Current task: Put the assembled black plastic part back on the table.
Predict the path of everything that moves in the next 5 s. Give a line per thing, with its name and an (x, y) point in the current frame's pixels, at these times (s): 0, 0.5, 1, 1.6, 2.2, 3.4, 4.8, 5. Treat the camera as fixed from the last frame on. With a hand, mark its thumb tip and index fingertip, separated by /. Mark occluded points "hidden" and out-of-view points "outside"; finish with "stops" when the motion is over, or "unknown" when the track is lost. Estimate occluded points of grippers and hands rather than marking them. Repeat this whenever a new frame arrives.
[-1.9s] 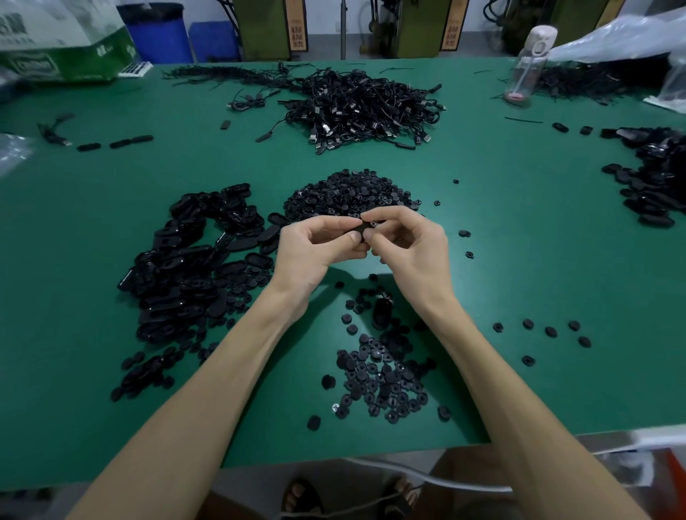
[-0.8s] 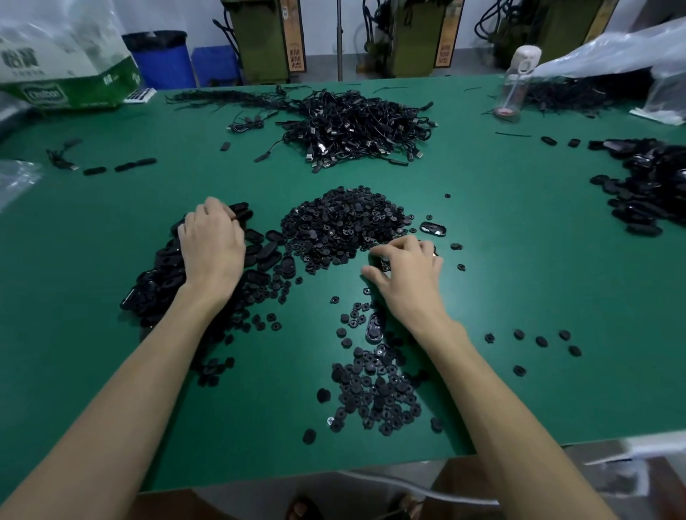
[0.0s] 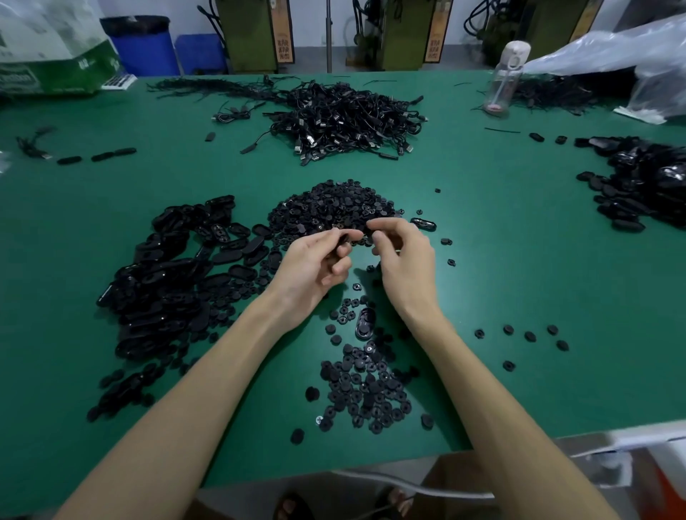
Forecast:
left hand: (338, 232)/(359, 238) (349, 253)/(360, 235) (334, 236)/(357, 240) (345, 257)/(350, 240) (332, 240)/(342, 235) (338, 237)/(345, 240) (347, 247)/(343, 238) (350, 246)/(347, 240)
right hand: (381, 233)/(371, 227) (394, 231)/(381, 224) (383, 232)/(372, 224) (385, 225)/(368, 222) (370, 235)/(366, 225) (357, 241)/(359, 233) (363, 239)/(363, 235) (365, 238)/(364, 235)

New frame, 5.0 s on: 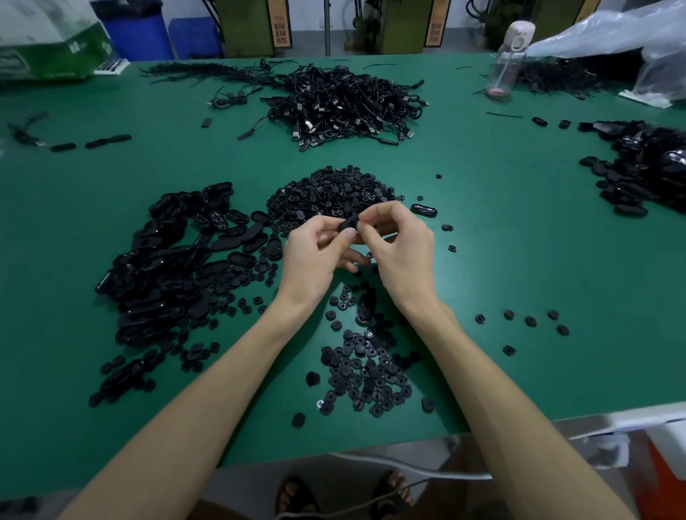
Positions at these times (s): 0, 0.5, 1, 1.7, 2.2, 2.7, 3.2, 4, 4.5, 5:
black oval plastic shell: (348, 223) (346, 216) (340, 217) (344, 217) (348, 220) (349, 223) (348, 221) (338, 229) (348, 220) (388, 222)
left hand: (349, 232)/(346, 226) (341, 224)/(341, 222) (338, 224)/(339, 224) (330, 223)/(338, 219) (341, 224)/(347, 220) (347, 229)/(353, 227) (348, 226)/(353, 230) (342, 234)/(339, 237) (344, 220)/(342, 219) (232, 243)/(227, 239)
right hand: (365, 223)/(364, 220) (366, 218)/(360, 203) (357, 215)/(353, 206) (360, 222)/(362, 212) (362, 224)/(359, 220) (362, 223)/(361, 220) (359, 219)/(354, 210) (349, 232)/(347, 220) (363, 224)/(356, 211) (422, 225)/(427, 196)

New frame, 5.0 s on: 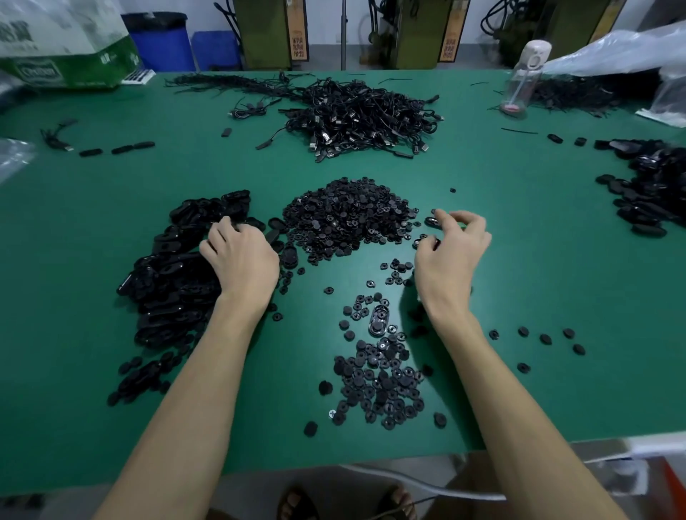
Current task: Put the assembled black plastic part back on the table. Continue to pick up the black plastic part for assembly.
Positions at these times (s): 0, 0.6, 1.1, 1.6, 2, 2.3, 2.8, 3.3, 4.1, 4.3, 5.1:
black oval plastic shell: (402, 234) (452, 239) stops
black oval plastic shell: hidden hidden (337, 229) (355, 240) (357, 241) (357, 242) (356, 241) (359, 245) (358, 244) (351, 236) (361, 240)
left hand: (248, 250)/(243, 246) (249, 233)/(223, 222) (342, 236)/(335, 221) (343, 249)/(350, 234) (345, 251)/(351, 236) (347, 251)/(352, 236) (347, 249)/(349, 234) (357, 253)/(358, 241) (359, 254)/(359, 242) (349, 244)/(346, 236) (355, 247)/(353, 240)
right hand: (436, 239)/(442, 210) (399, 250)/(382, 242) (392, 237)/(386, 228) (387, 240)/(378, 233) (376, 240)/(374, 236) (380, 237)/(376, 236) (372, 245)/(369, 238) (371, 248)/(368, 244) (371, 249)/(371, 249) (365, 247)/(354, 235) (373, 238)/(368, 233)

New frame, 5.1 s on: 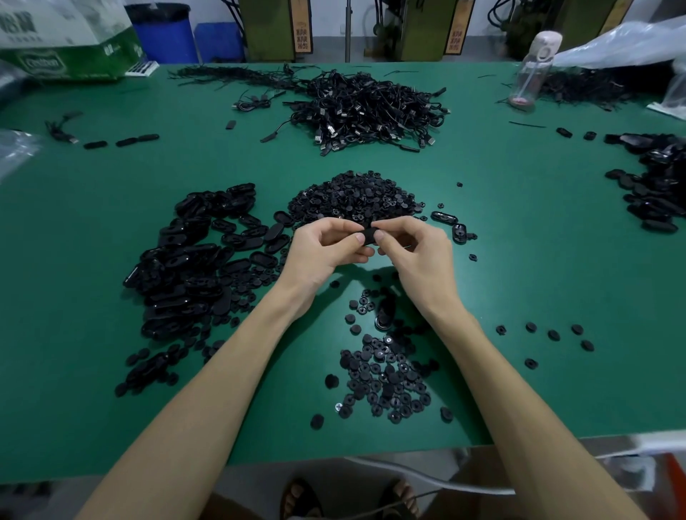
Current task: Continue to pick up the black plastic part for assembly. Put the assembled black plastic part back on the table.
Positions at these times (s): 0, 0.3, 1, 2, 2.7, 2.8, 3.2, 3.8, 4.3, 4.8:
black oval plastic shell: (368, 234) (369, 233) (362, 241) (444, 214) (464, 224) stops
black oval plastic shell: hidden hidden hidden hidden (344, 218) (352, 222) (364, 223) (365, 231) (361, 229) (358, 230)
left hand: (362, 240)/(360, 234) (362, 239)/(360, 233) (356, 249)/(360, 241) (235, 247)/(229, 237) (336, 220)/(345, 203) (345, 223)/(350, 212) (360, 231)/(365, 219) (359, 243)/(364, 218) (353, 244)/(361, 220) (351, 245)/(358, 221)
right hand: (380, 232)/(375, 227) (380, 232)/(375, 228) (373, 239)/(366, 233) (460, 218)/(463, 202) (350, 253)/(356, 217) (355, 251)/(358, 224) (382, 243)/(374, 236) (394, 223)/(387, 221) (379, 221)/(376, 230) (376, 234)/(368, 226)

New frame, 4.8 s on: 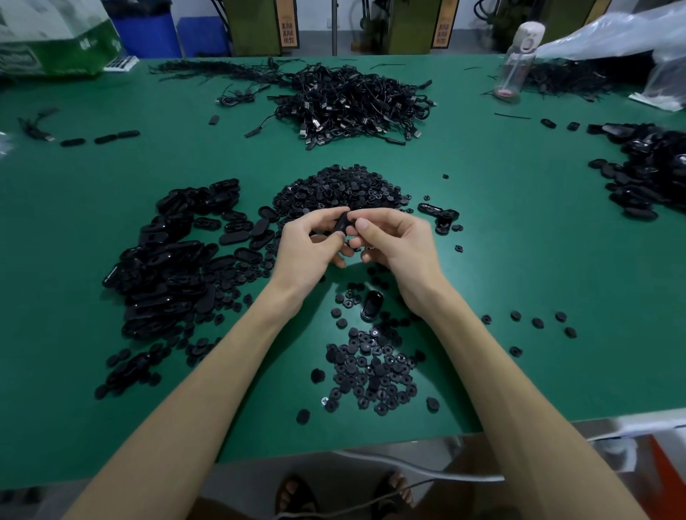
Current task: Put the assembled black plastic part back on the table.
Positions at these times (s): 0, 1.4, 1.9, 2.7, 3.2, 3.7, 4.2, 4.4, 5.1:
left hand: (337, 239)/(343, 214) (349, 238)/(351, 222) (347, 238)/(350, 223) (347, 236)/(352, 219) (350, 235)/(351, 222) (339, 233)/(341, 224) (348, 234)/(345, 227) (344, 237)/(346, 229) (347, 231)/(348, 223)
right hand: (360, 226)/(353, 219) (364, 229)/(363, 226) (367, 232)/(365, 231) (366, 231)/(360, 228) (367, 225)/(364, 224) (355, 235)/(347, 232) (364, 225)/(358, 222) (359, 230)/(356, 226) (363, 227)/(351, 230)

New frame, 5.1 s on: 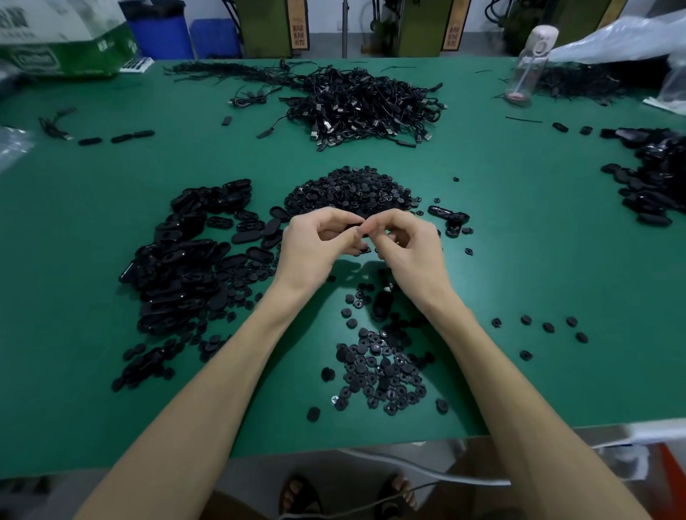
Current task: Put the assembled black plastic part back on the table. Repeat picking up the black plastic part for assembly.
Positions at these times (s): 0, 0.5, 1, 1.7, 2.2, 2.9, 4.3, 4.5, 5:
left hand: (358, 232)/(359, 224) (256, 249)/(252, 236) (248, 232)/(254, 216) (357, 241)/(358, 228) (355, 238)/(363, 227) (356, 236)/(360, 227) (362, 239)/(358, 231) (363, 238)/(357, 229) (364, 237)/(349, 221)
right hand: (374, 228)/(362, 231) (422, 221)/(422, 197) (361, 249)/(360, 240) (377, 229)/(375, 221) (372, 232)/(372, 224) (377, 224)/(378, 220) (380, 226)/(382, 220) stops

